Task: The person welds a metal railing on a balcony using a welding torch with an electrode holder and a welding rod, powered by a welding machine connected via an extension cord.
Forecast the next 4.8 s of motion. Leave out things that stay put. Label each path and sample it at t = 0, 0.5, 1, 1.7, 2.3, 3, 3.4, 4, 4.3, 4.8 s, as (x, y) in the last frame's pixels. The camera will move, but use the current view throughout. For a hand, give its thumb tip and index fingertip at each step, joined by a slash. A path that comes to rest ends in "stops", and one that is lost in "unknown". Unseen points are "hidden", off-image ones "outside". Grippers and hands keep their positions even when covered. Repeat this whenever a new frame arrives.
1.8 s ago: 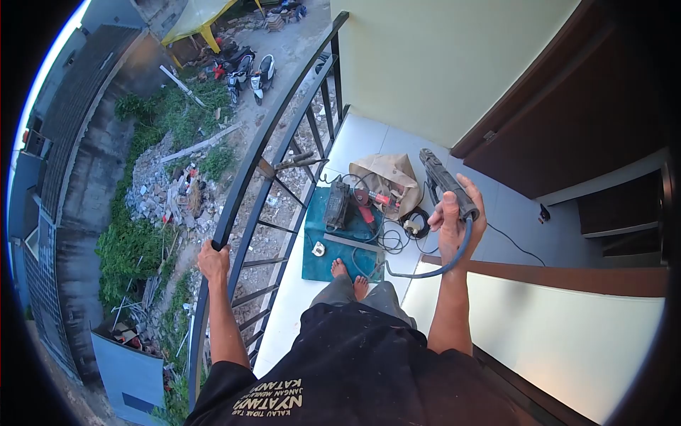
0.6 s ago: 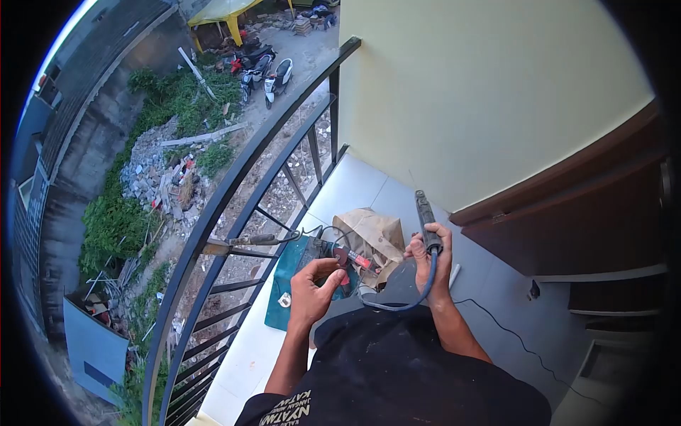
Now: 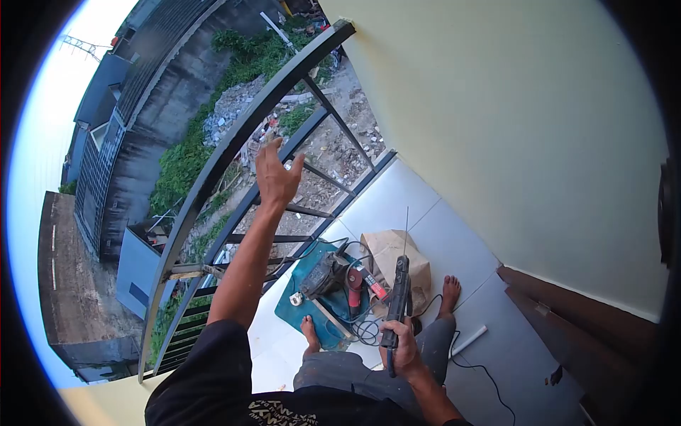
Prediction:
black electrode holder with welding rod: (397, 304) (395, 303) (368, 290) (371, 294) (385, 252) (359, 205) (353, 196) (348, 195) stops
left hand: (298, 157)/(280, 143) (309, 92)/(291, 74) (312, 79)/(291, 72) (383, 303)/(383, 309) (270, 175)/(261, 164) (270, 177)/(267, 173) stops
right hand: (382, 339)/(387, 324) (378, 349)/(383, 329) (363, 339)/(361, 320) (360, 352)/(343, 340) (381, 297)/(407, 262) (363, 246)/(377, 205) (355, 235)/(368, 196) stops

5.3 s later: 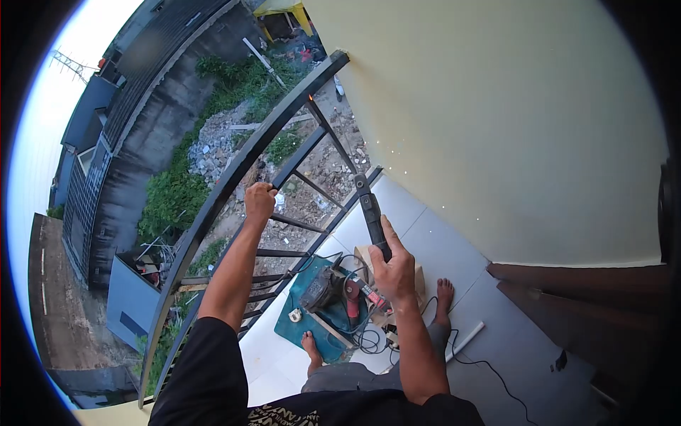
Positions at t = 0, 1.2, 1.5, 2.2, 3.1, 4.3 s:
black electrode holder with welding rod: (372, 216) (349, 197) (353, 196) (345, 199) stops
right hand: (374, 246)/(388, 214) (351, 230)/(363, 199) (351, 229)/(366, 199) (347, 232)/(360, 201) stops

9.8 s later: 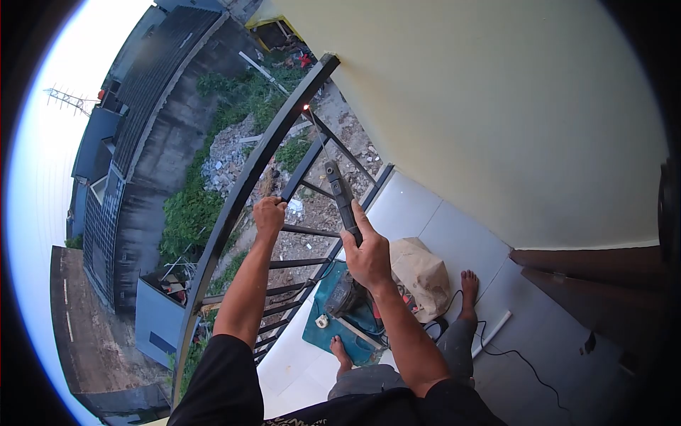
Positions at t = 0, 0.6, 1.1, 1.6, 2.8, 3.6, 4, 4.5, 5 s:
black electrode holder with welding rod: (343, 200) (340, 199) (372, 232) (400, 261) (391, 249) (348, 198) (346, 197) (353, 194) (344, 199)
right hand: (346, 232)/(358, 202) (345, 232)/(356, 201) (371, 265)/(387, 234) (401, 294)/(414, 264) (394, 282)/(406, 250) (353, 228)/(363, 196) (350, 228)/(360, 196) (352, 227)/(367, 193) (348, 230)/(359, 199)

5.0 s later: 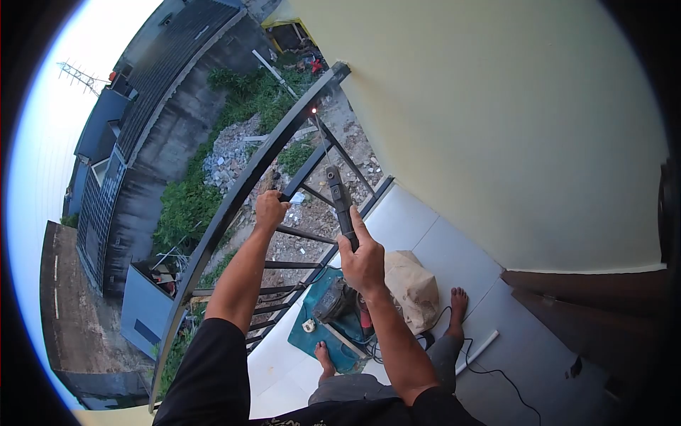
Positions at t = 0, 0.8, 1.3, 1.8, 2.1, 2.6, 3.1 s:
black electrode holder with welding rod: (343, 206) (338, 204) (349, 219) (348, 224) (338, 211) (335, 208) (333, 206)
right hand: (343, 236)/(357, 208) (339, 236)/(352, 207) (346, 251)/(362, 223) (348, 255)/(362, 227) (339, 242)/(353, 213) (335, 239)/(349, 210) (334, 238)/(348, 209)

